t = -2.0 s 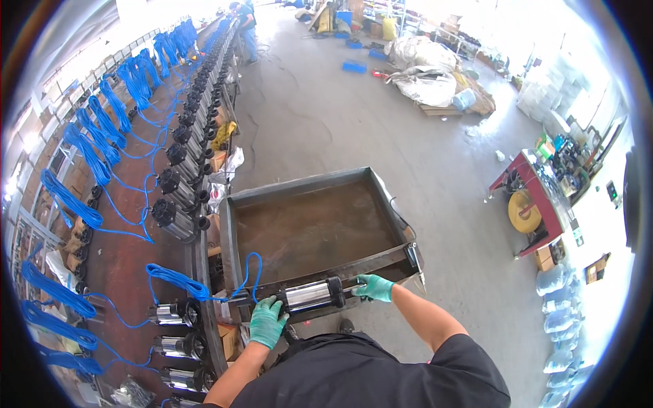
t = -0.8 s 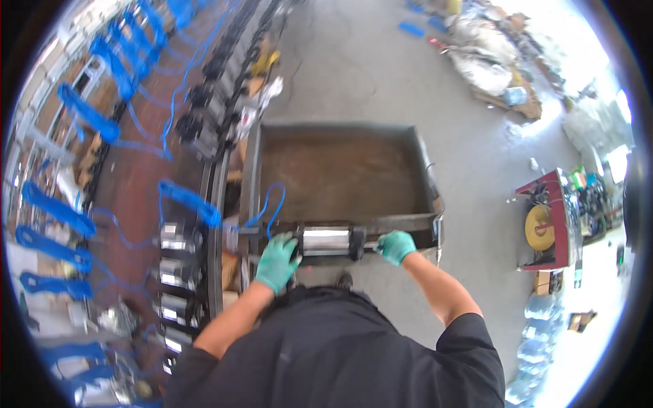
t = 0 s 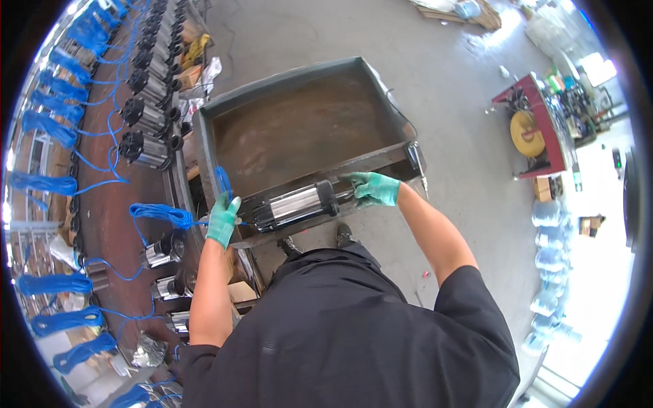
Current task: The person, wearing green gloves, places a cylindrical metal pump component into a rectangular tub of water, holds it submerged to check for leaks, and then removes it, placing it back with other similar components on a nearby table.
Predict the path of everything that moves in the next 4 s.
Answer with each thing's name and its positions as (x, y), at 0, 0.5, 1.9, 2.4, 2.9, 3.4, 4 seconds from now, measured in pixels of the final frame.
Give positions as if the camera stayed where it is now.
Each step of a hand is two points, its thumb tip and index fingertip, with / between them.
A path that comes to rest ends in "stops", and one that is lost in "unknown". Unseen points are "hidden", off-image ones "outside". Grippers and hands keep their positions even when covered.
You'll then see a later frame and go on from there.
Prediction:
steel pump with black end caps: (296, 205) (298, 204) (356, 179) (286, 208) (349, 185) (342, 184) (300, 205)
left hand: (237, 197)/(234, 191) (225, 217)/(234, 229) (263, 190)/(290, 194) (201, 227)/(218, 222) (250, 189)/(278, 189) (230, 202)/(256, 198) (237, 233)/(242, 237)
right hand: (357, 193)/(345, 185) (365, 193)/(364, 189) (373, 172)/(373, 172) (325, 189)/(329, 178) (373, 184)/(370, 173) (373, 179)/(369, 170) (343, 178)/(338, 165)

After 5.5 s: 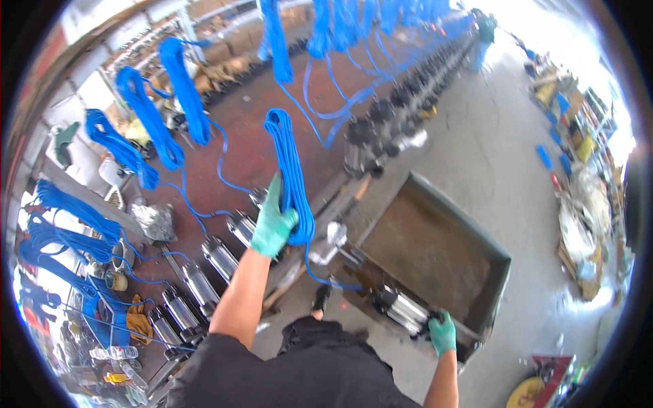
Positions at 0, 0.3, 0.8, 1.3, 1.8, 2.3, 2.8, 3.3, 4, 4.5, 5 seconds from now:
steel pump with black end caps: (405, 311) (402, 310) (397, 277) (364, 218) (297, 179) (298, 187) stops
coiled blue cable: (291, 175) (224, 80) (203, 58) (218, 59) (218, 64) (218, 70) (219, 76) stops
rectangular metal water tub: (428, 265) (428, 265) (428, 265) (428, 265) (428, 265) (428, 265) (419, 268) (398, 261) (410, 260) (409, 261) (405, 264)
metal air chuck with yellowish hose: (469, 351) (469, 351) (469, 351) (469, 351) (469, 351) (469, 351) (469, 351) (469, 351) (469, 351) (442, 349) (418, 356)
left hand: (291, 216)/(281, 171) (239, 170)/(225, 120) (221, 119)/(210, 84) (230, 118)/(223, 86) (222, 109)/(215, 80) (223, 105)/(214, 79) (309, 201)/(302, 195) (364, 230)/(349, 228) (431, 268)/(425, 263) (424, 276)/(419, 269) (416, 282)/(413, 278)
right hand: (435, 321)/(435, 310) (431, 325)/(426, 315) (428, 314)/(426, 302) (402, 258)/(397, 248) (320, 181)/(321, 184) (345, 189)/(342, 200) (461, 307)/(461, 310) (452, 299)/(448, 304) (450, 293)/(447, 293) (495, 326)/(492, 322) (490, 310)/(484, 308)

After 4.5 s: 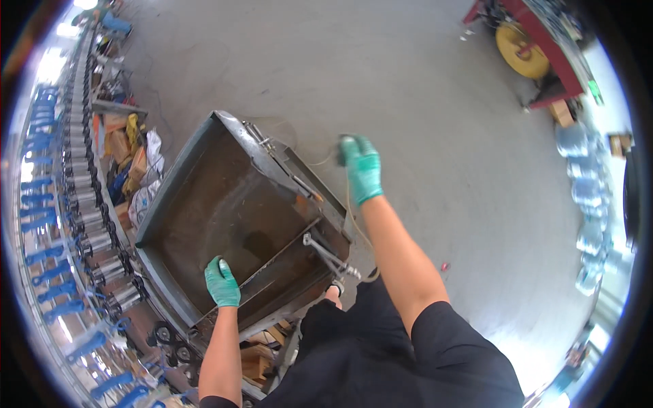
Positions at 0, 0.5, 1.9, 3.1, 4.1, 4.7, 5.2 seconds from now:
rectangular metal water tub: (237, 224) (237, 233) (238, 225) (231, 228) (184, 176) (166, 157) (158, 146)
metal air chuck with yellowish hose: (331, 257) (332, 281) (348, 258) (251, 72) stops
left hand: (222, 260)/(219, 257) (226, 272)/(225, 269) (228, 263)/(226, 262) (205, 284)/(207, 286) (157, 211)/(165, 221) (144, 182)/(151, 191) (145, 172)/(153, 182)
right hand: (346, 139)/(340, 139) (341, 110)/(334, 118) (410, 167)/(409, 169) (252, 240)/(265, 235) (190, 151)/(207, 146) (175, 117)/(190, 112) (177, 106)/(190, 103)

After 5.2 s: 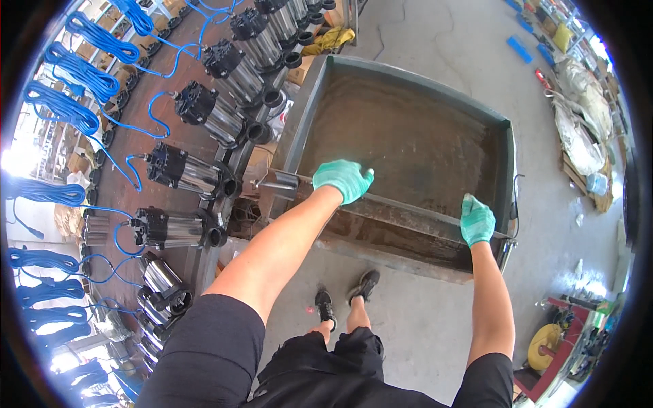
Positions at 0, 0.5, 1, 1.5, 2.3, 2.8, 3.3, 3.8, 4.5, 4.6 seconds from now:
steel pump with black end caps: (173, 228) (173, 228) (173, 228) (178, 227) (372, 222) (395, 220) (403, 213) (417, 222) (381, 223) (381, 224)
coiled blue cable: (46, 192) (46, 192) (46, 192) (46, 192) (46, 192) (46, 192) (35, 184) (109, 217) (170, 200) (170, 200)
left hand: (371, 171)/(355, 178) (369, 172)/(355, 176) (223, 195)/(216, 189) (124, 211)/(141, 217) (296, 187)/(313, 208) (69, 199)/(63, 212) (66, 190)/(61, 191) (139, 231)/(136, 227) (320, 249)/(310, 250) (324, 248)/(316, 247)
right hand: (468, 195)/(468, 201) (461, 199)/(462, 208) (477, 209)/(477, 205) (440, 258)/(433, 255) (429, 232)/(427, 218) (439, 229)/(433, 217) (442, 221)/(435, 211) (445, 231)/(438, 218) (432, 237)/(428, 221) (432, 237)/(429, 224)

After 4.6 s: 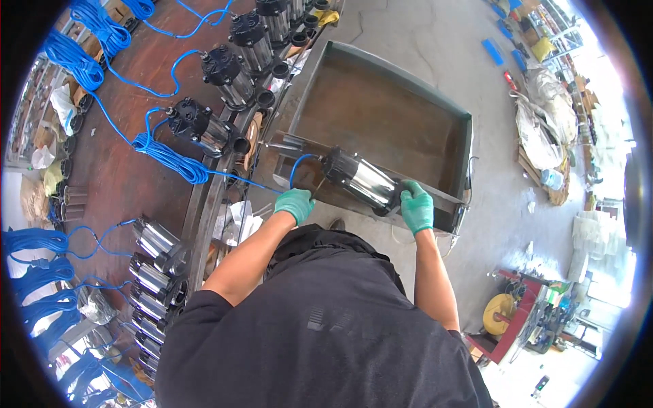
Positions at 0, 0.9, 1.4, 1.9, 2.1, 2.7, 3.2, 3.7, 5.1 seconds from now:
steel pump with black end caps: (363, 182) (360, 186) (350, 182) (342, 180) stops
left hand: (316, 200)/(306, 201) (326, 188)/(317, 174) (322, 183)/(307, 165) (321, 186)/(305, 165) stops
right hand: (407, 192)/(404, 182) (399, 188)/(400, 182) (422, 214)/(434, 213) (437, 219)/(438, 225) (442, 220)/(435, 221) (398, 212)/(398, 205) (402, 196)/(394, 196) (401, 193)/(392, 208) (393, 190)/(387, 207)

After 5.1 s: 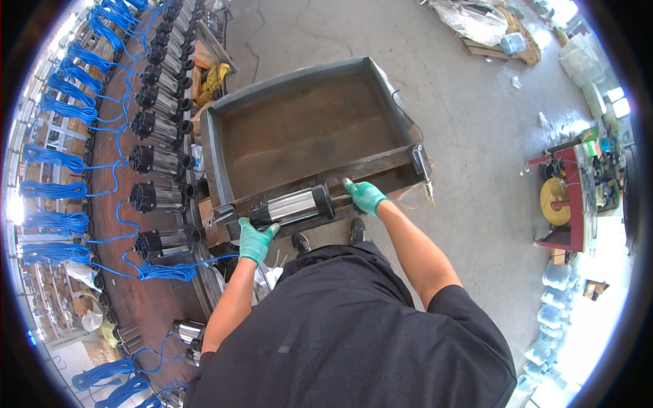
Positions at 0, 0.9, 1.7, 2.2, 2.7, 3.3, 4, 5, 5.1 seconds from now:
metal air chuck with yellowish hose: (423, 169) (423, 169) (423, 169) (423, 169) (418, 162) (394, 201) (372, 206) (429, 158) (428, 158)
right hand: (343, 182)/(352, 199) (358, 197)/(353, 185) (357, 201)/(348, 188) (350, 199)/(346, 194) (413, 179)/(430, 175) (375, 179)/(373, 181) (362, 184)/(358, 189) (423, 148)/(429, 148) (421, 146)/(429, 146)

